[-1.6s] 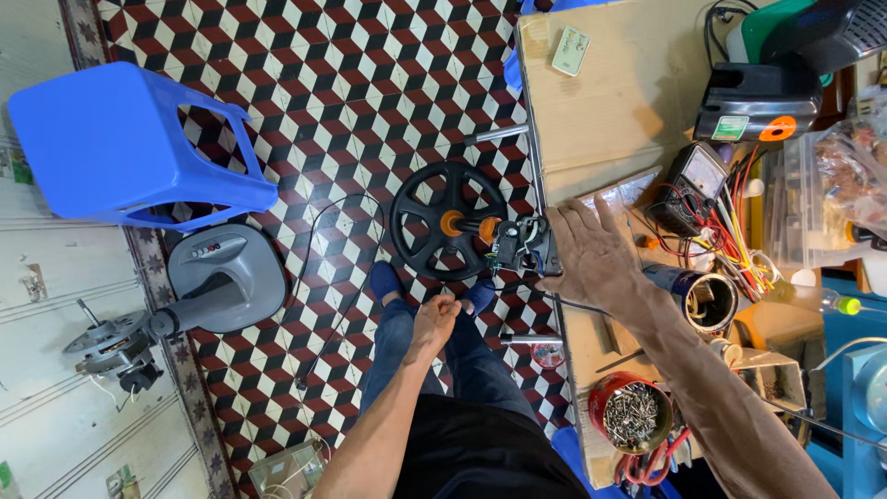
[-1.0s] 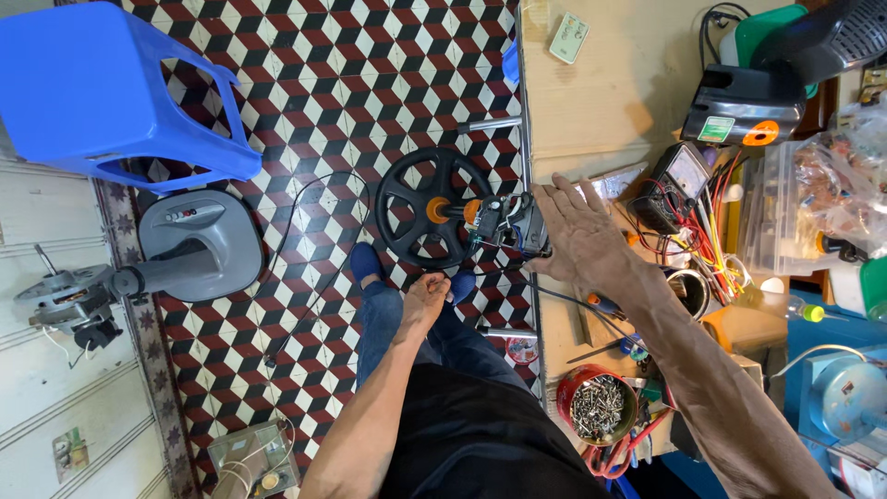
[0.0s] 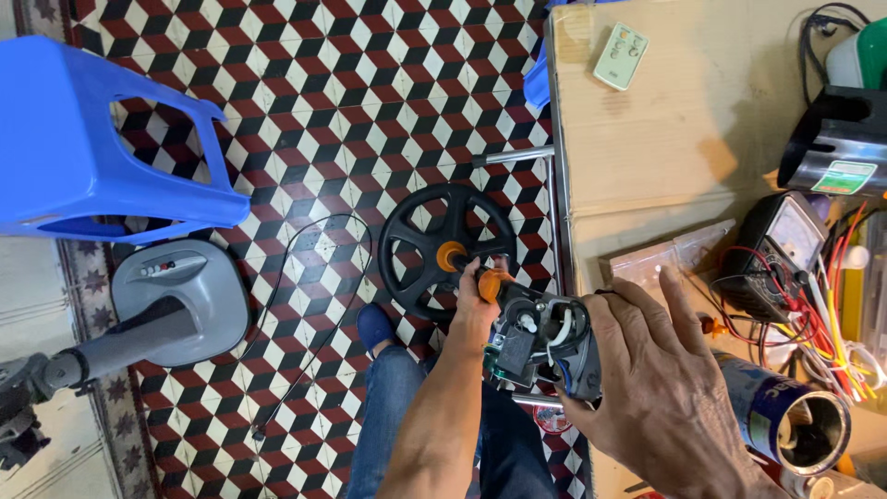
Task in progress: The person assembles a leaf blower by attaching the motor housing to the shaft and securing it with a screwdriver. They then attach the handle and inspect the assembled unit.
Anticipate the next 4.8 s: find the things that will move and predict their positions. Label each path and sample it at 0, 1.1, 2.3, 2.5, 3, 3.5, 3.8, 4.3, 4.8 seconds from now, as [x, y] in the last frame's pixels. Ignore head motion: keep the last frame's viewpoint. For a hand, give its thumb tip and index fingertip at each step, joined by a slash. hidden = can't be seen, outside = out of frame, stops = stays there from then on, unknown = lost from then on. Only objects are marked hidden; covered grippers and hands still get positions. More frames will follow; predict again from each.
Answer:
black and orange pedestal fan stand with motor: [485, 281] [772, 203] [829, 203] [836, 195] [848, 203] outside outside outside outside
black motor cover with orange dial: [838, 143] [838, 143] [838, 143] [838, 143] [838, 143] [838, 143] [850, 217] [829, 211] outside
left hand: [474, 258]/[497, 261] outside outside outside outside outside outside outside outside
right hand: [562, 391]/[602, 294] outside outside outside outside outside outside outside outside

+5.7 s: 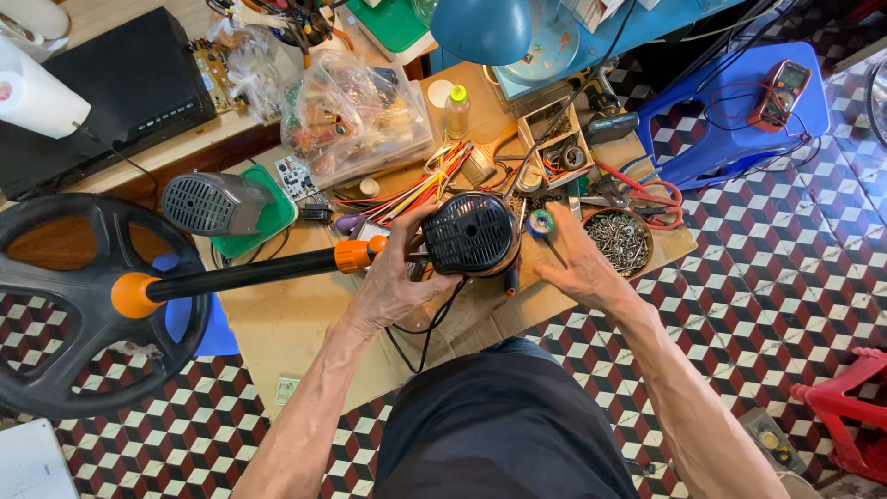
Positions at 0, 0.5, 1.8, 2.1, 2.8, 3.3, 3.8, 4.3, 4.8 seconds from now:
black motor cover with orange dial: [468, 236] [478, 223] [435, 232] [433, 237] [431, 244] [439, 215] [448, 200] [485, 143] [488, 129]
black power cord: [409, 330] [409, 330] [362, 344] [354, 348] [358, 369] [362, 373] [368, 374] [368, 375] [368, 357]
left hand: [460, 282]/[435, 208] [467, 269]/[455, 187] [459, 291]/[453, 283] [454, 289]/[450, 282] [457, 286]/[452, 281] [455, 286]/[452, 281] [456, 285]/[453, 280] [451, 286]/[448, 281] [447, 282]/[442, 275]
right hand: [534, 268]/[551, 200] [475, 275]/[475, 161] [467, 263]/[436, 170] [457, 262]/[432, 170] [446, 259]/[419, 168] [457, 211]/[431, 122] [472, 202]/[447, 111] [508, 137]/[534, 115] [510, 119]/[527, 49]

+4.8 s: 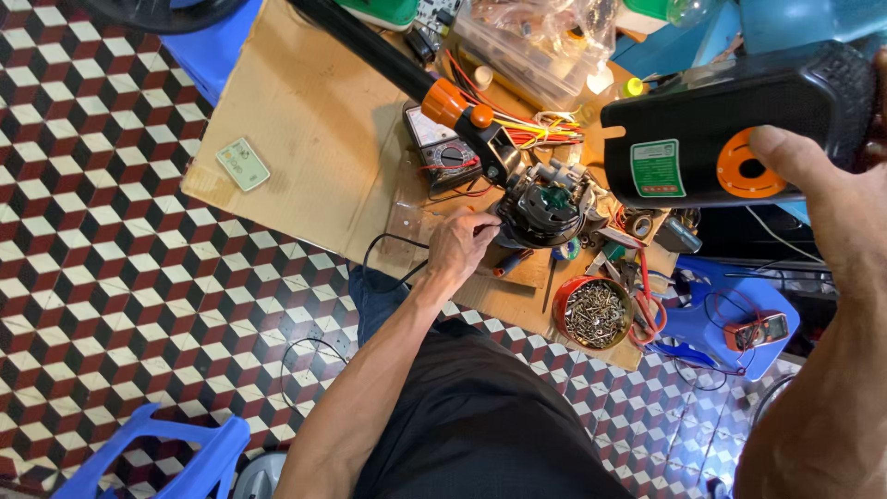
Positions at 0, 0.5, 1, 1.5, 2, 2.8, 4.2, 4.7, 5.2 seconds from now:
black motor cover with orange dial: [735, 132] [785, 134] outside [869, 195] [819, 189] [794, 187] [797, 223] [824, 215] [826, 218]
black power cord: [376, 240] [395, 229] [483, 196] [496, 195] [508, 196] [589, 220] [502, 197] [462, 190] [451, 186]
left hand: [495, 232]/[495, 223] [493, 220]/[491, 211] [500, 202]/[496, 192] [514, 201]/[505, 192] [516, 203]/[506, 194] [588, 179]/[571, 155] [508, 172]/[501, 162] [542, 175]/[536, 166] [555, 201]/[546, 199]
right hand: [762, 140]/[828, 93] [791, 153]/outside outside outside [814, 218]/outside [761, 229]/[854, 159] [780, 253]/outside [809, 238]/outside [813, 247]/outside

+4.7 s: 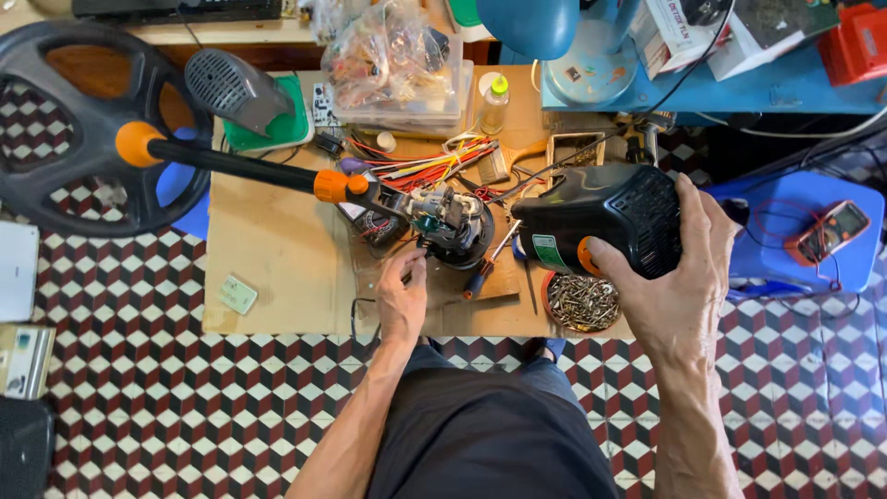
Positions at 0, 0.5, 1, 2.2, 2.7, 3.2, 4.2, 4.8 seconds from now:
black motor cover with orange dial: [599, 222] [618, 215] [606, 226] [506, 205] [461, 212] [460, 205] [488, 187] [551, 235]
black power cord: [360, 302] [344, 308] [344, 308] [352, 338] [349, 346] [345, 358] [334, 320] [334, 320]
left hand: [423, 257]/[421, 249] [427, 281]/[435, 274] [426, 291]/[422, 284] [411, 289]/[403, 281] [433, 299]/[429, 286] [450, 306]/[443, 294] [445, 291]/[423, 275] [445, 272]/[414, 247]
right hand: [597, 247]/[685, 180] [622, 243]/[686, 162] [613, 250]/[656, 163] [517, 201]/[560, 105] [460, 207]/[492, 121] [454, 198]/[486, 106] [494, 184]/[523, 95] [559, 232]/[584, 162]

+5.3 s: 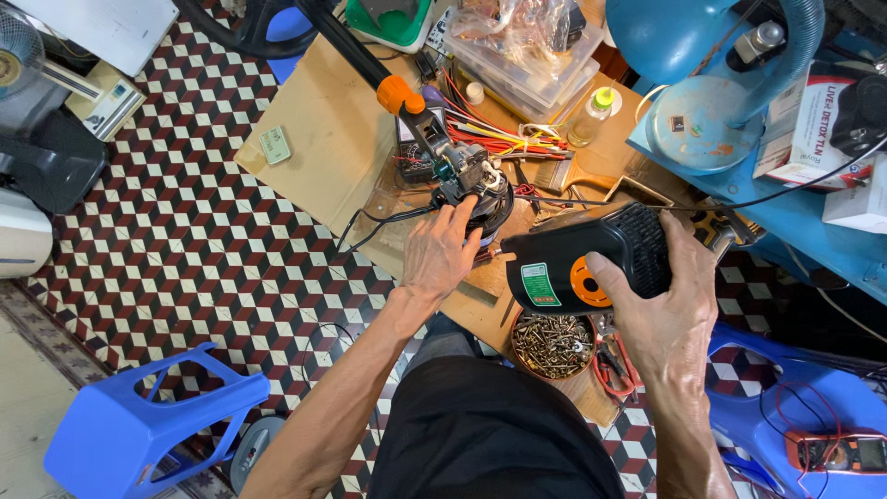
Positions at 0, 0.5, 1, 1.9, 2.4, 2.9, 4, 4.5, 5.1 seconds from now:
black motor cover with orange dial: [586, 261] [585, 254] [585, 248] [606, 218] [614, 212] [603, 200] [506, 156] [437, 178] [458, 170]
left hand: [478, 233]/[472, 196] [482, 232]/[474, 194] [485, 226]/[473, 190] [442, 220]/[436, 221] [487, 174]/[468, 138] [465, 191]/[432, 141] [337, 275]/[334, 260] [346, 287]/[348, 268] [345, 289]/[352, 277]
right hand: [592, 264]/[668, 216] [588, 260]/[660, 213] [586, 254]/[660, 207] [592, 240]/[668, 181] [586, 246]/[671, 185] [571, 237]/[657, 171] [524, 167]/[576, 94] [414, 161]/[470, 87] [433, 148]/[490, 81]

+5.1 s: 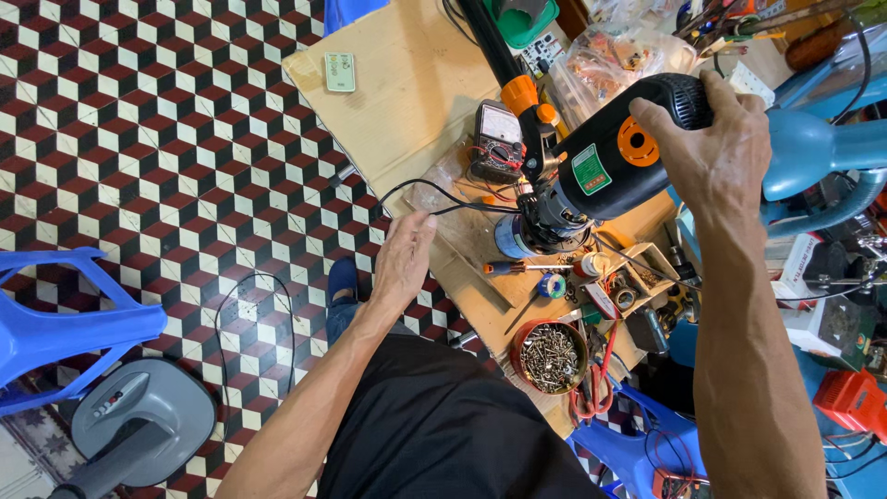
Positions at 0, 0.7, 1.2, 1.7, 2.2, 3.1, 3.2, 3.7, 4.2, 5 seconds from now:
black motor cover with orange dial: [632, 147] [637, 141] [627, 169] [605, 189] [608, 181] [606, 180] [606, 181] [605, 180] [602, 182] [618, 187]
black power cord: [409, 182] [409, 182] [407, 200] [426, 197] [420, 204] [419, 207] [419, 207] [418, 209] [420, 210] [419, 223]
left hand: [431, 223]/[424, 212] [463, 232]/[459, 229] [461, 214]/[458, 214] [482, 204]/[483, 202] [538, 233]/[533, 222] [539, 227]/[534, 227] [539, 227]/[535, 227] [530, 236]/[529, 233] [534, 243]/[532, 222] [536, 229]/[536, 232]
right hand: [639, 116]/[708, 79] [648, 116]/[721, 72] [640, 146]/[704, 115] [605, 184]/[668, 153] [607, 183]/[663, 147] [590, 196]/[644, 151] [586, 195]/[642, 147] [589, 195]/[656, 150] [586, 198]/[650, 149] [591, 214]/[672, 165]

